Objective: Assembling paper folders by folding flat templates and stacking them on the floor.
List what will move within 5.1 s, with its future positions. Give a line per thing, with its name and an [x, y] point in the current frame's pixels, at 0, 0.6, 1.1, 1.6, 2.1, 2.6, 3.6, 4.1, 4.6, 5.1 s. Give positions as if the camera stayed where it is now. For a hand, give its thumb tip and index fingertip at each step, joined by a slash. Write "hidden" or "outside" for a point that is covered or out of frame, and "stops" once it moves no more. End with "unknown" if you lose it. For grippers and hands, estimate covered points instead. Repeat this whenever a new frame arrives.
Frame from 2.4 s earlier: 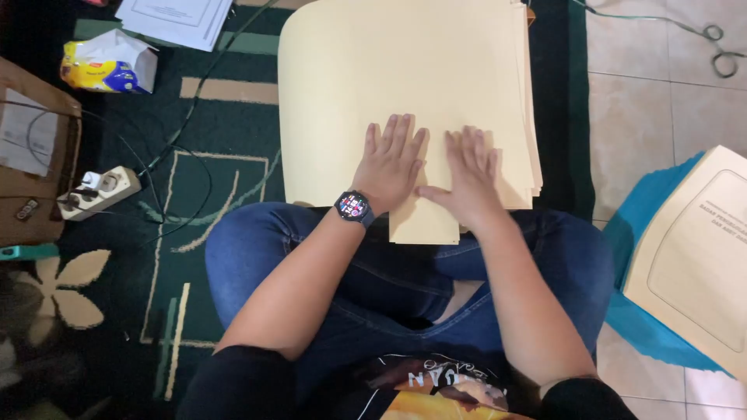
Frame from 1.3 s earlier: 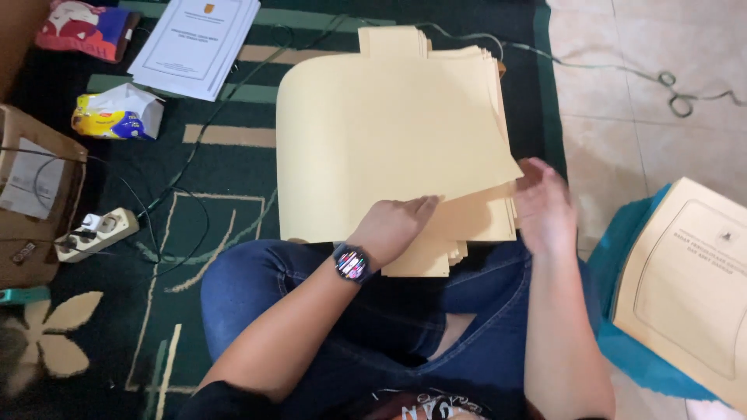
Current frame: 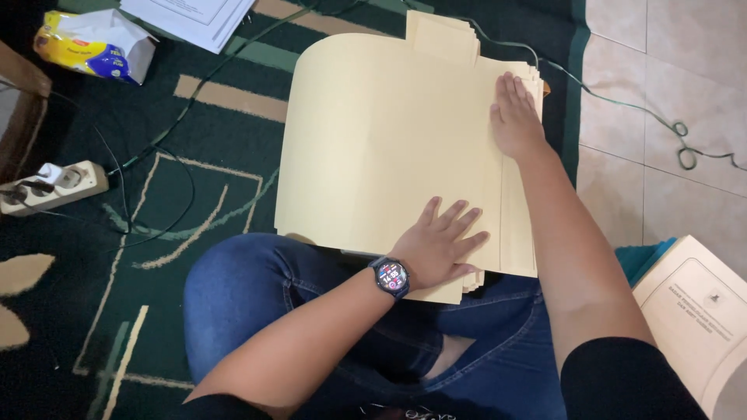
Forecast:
cream paper folder: [403, 152] [409, 152] [508, 217] [473, 181] [428, 188] [420, 196] [430, 191] [469, 176] [707, 177] [725, 330]
left hand: [476, 267]/[484, 232] [468, 248]/[496, 228] [522, 367]/[586, 384] [360, 160]/[364, 136] [415, 188]/[398, 148] [387, 168]/[373, 135] [398, 192]/[382, 148] [388, 229]/[416, 220] [590, 267]/[584, 256] [619, 328]/[625, 293]
right hand: [497, 107]/[503, 79] [512, 179]/[501, 171] [589, 207]/[610, 181] [571, 202]/[587, 183] [514, 197]/[521, 178] [429, 161]/[445, 128] [493, 223]/[517, 196] [625, 243]/[626, 206] [689, 285]/[707, 271] [742, 415]/outside

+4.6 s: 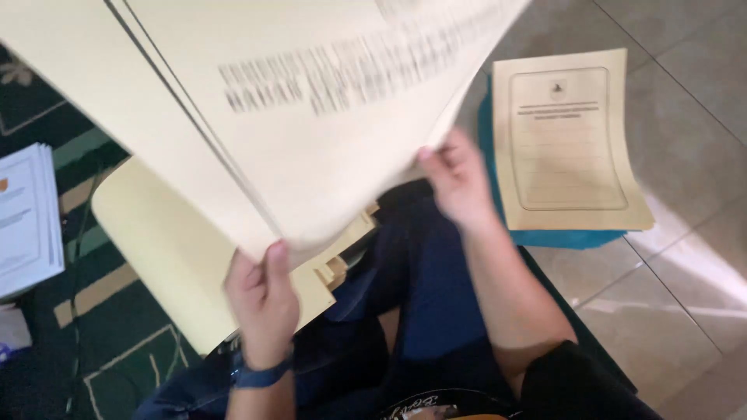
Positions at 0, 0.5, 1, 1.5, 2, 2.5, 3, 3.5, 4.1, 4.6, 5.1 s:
cream paper folder: [292, 105] [542, 133] [532, 143] [535, 139] [498, 180] stops
cream paper folder: [181, 257] [181, 257] [181, 257] [181, 257] [180, 247] [154, 272] [156, 269] [169, 266] [174, 254] [164, 260] [153, 268]
left hand: [279, 249]/[280, 239] [480, 201]/[463, 169] [497, 210]/[472, 186] [500, 204]/[483, 179] [278, 332]/[257, 270] [278, 335]/[238, 266] [264, 315]/[237, 263] [248, 280]/[213, 246] [244, 282]/[234, 252] [277, 287]/[272, 266] [258, 314]/[256, 286]
right hand: [424, 157]/[420, 138] [615, 185]/[609, 152] [602, 190]/[620, 173] [594, 187]/[610, 177] [358, 253]/[343, 233] [294, 317]/[265, 281] [284, 327]/[266, 284] [267, 297]/[261, 251] [275, 279]/[285, 207] [299, 230]/[300, 200] [290, 226]/[279, 205]

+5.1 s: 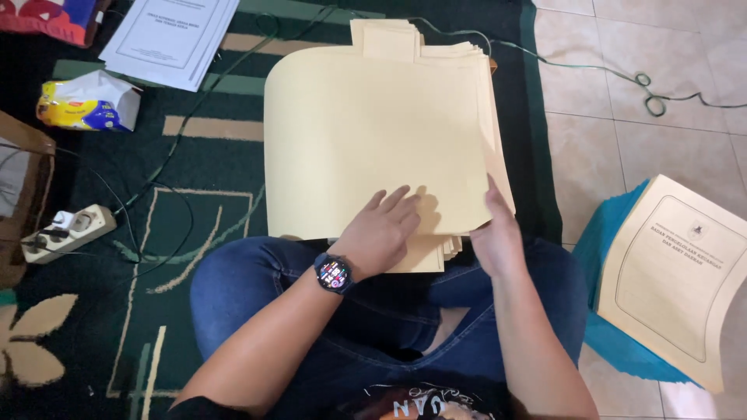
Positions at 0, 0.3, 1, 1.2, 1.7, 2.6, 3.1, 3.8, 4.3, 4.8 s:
cream paper folder: [379, 146] [368, 150] [367, 144] [364, 147] [368, 143] [384, 152] [432, 194] [401, 174] [403, 178] [393, 177]
left hand: [400, 241]/[414, 218] [425, 231]/[424, 198] [426, 243]/[441, 220] [429, 242]/[441, 218] [424, 242]/[439, 219] [430, 221]/[455, 206] [436, 291]/[439, 294] [316, 160]/[282, 123] [353, 168]/[339, 141] [348, 168]/[333, 142]
right hand: [493, 193]/[482, 169] [438, 219]/[443, 198] [442, 140]/[451, 113] [441, 169]/[449, 141] [447, 99]/[455, 73] [528, 165]/[515, 145] [542, 160]/[547, 141] [481, 171]/[494, 149] [361, 186]/[357, 146] [456, 174]/[475, 148]

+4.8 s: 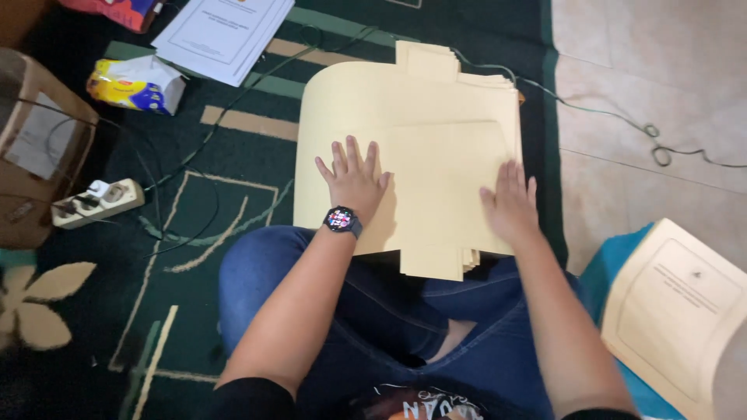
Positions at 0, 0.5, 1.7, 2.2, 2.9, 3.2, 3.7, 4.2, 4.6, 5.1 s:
cream paper folder: [420, 187] [428, 183] outside [677, 299] [675, 294] [664, 307] stops
cream paper folder: [391, 93] [391, 93] [391, 93] [391, 93] [391, 93] [391, 93] [408, 142] [388, 152] [387, 153] [398, 152]
left hand: [385, 171]/[372, 145] [380, 237]/[405, 202] [666, 295]/[667, 281] [603, 315]/[593, 283] [609, 321]/[605, 291] [524, 265]/[532, 258] [396, 260]/[414, 213] [408, 216]/[402, 176] [407, 203]/[407, 177] [413, 210]/[417, 185]
right hand: [484, 189]/[503, 168] [438, 216]/[457, 184] outside [700, 386]/[707, 366] [681, 371]/[713, 373] [628, 306]/[650, 288] [437, 269]/[440, 221] [448, 227]/[463, 200] [425, 222]/[441, 194] [442, 234]/[466, 203]

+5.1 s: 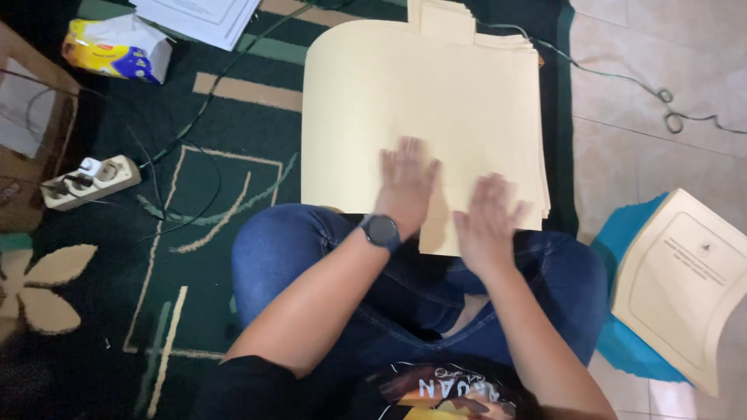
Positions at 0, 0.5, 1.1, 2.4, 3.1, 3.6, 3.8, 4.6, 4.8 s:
cream paper folder: [423, 126] [425, 125] [408, 130] [404, 132] [502, 177] [433, 140] [422, 139] [421, 152] [423, 150]
left hand: [430, 188]/[434, 161] [452, 210]/[471, 194] [483, 229]/[491, 192] [480, 224]/[499, 190] [433, 160]/[447, 155] [334, 111]/[336, 96] [340, 106]/[320, 81] [384, 128]/[381, 98] [385, 126]/[382, 97]
right hand: [459, 213]/[484, 180] [568, 209]/[572, 186] [497, 219]/[496, 194] [560, 170]/[527, 156] [574, 198]/[599, 175] [536, 147]/[544, 130] [515, 139]/[526, 124] [433, 106]/[448, 81] [473, 121]/[493, 99]

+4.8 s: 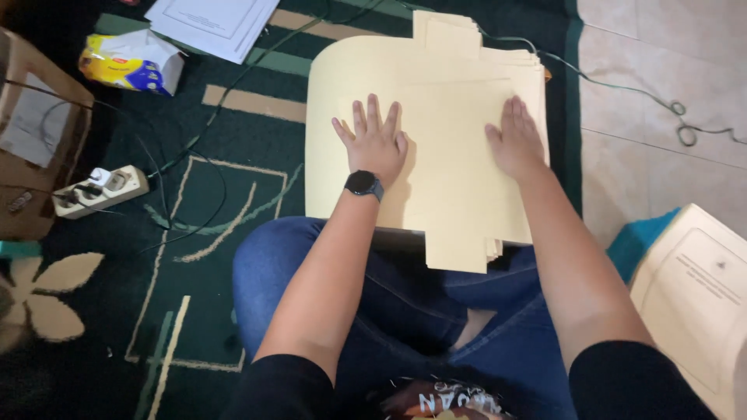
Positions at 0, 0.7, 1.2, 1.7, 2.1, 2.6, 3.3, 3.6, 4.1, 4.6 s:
cream paper folder: [438, 157] [440, 148] [452, 148] [480, 139] [604, 144] [744, 290] [678, 286] [701, 293] stops
cream paper folder: [396, 62] [396, 62] [396, 62] [396, 62] [396, 62] [396, 62] [396, 62] [396, 62] [407, 143] [424, 139]
left hand: [398, 135]/[395, 105] [433, 212]/[434, 176] [461, 217]/[447, 169] [471, 188]/[486, 177] [539, 195]/[550, 187] [652, 286]/[649, 260] [617, 299]/[618, 270] [642, 308]/[642, 284] [436, 271]/[449, 209] [422, 261]/[449, 210]
right hand: [488, 128]/[509, 105] [557, 185]/[559, 165] [550, 191]/[574, 167] [587, 192]/[602, 176] [617, 218]/[635, 193] outside [695, 335]/[717, 334] [705, 344]/[741, 343] [520, 266]/[520, 235] [460, 263]/[465, 220]

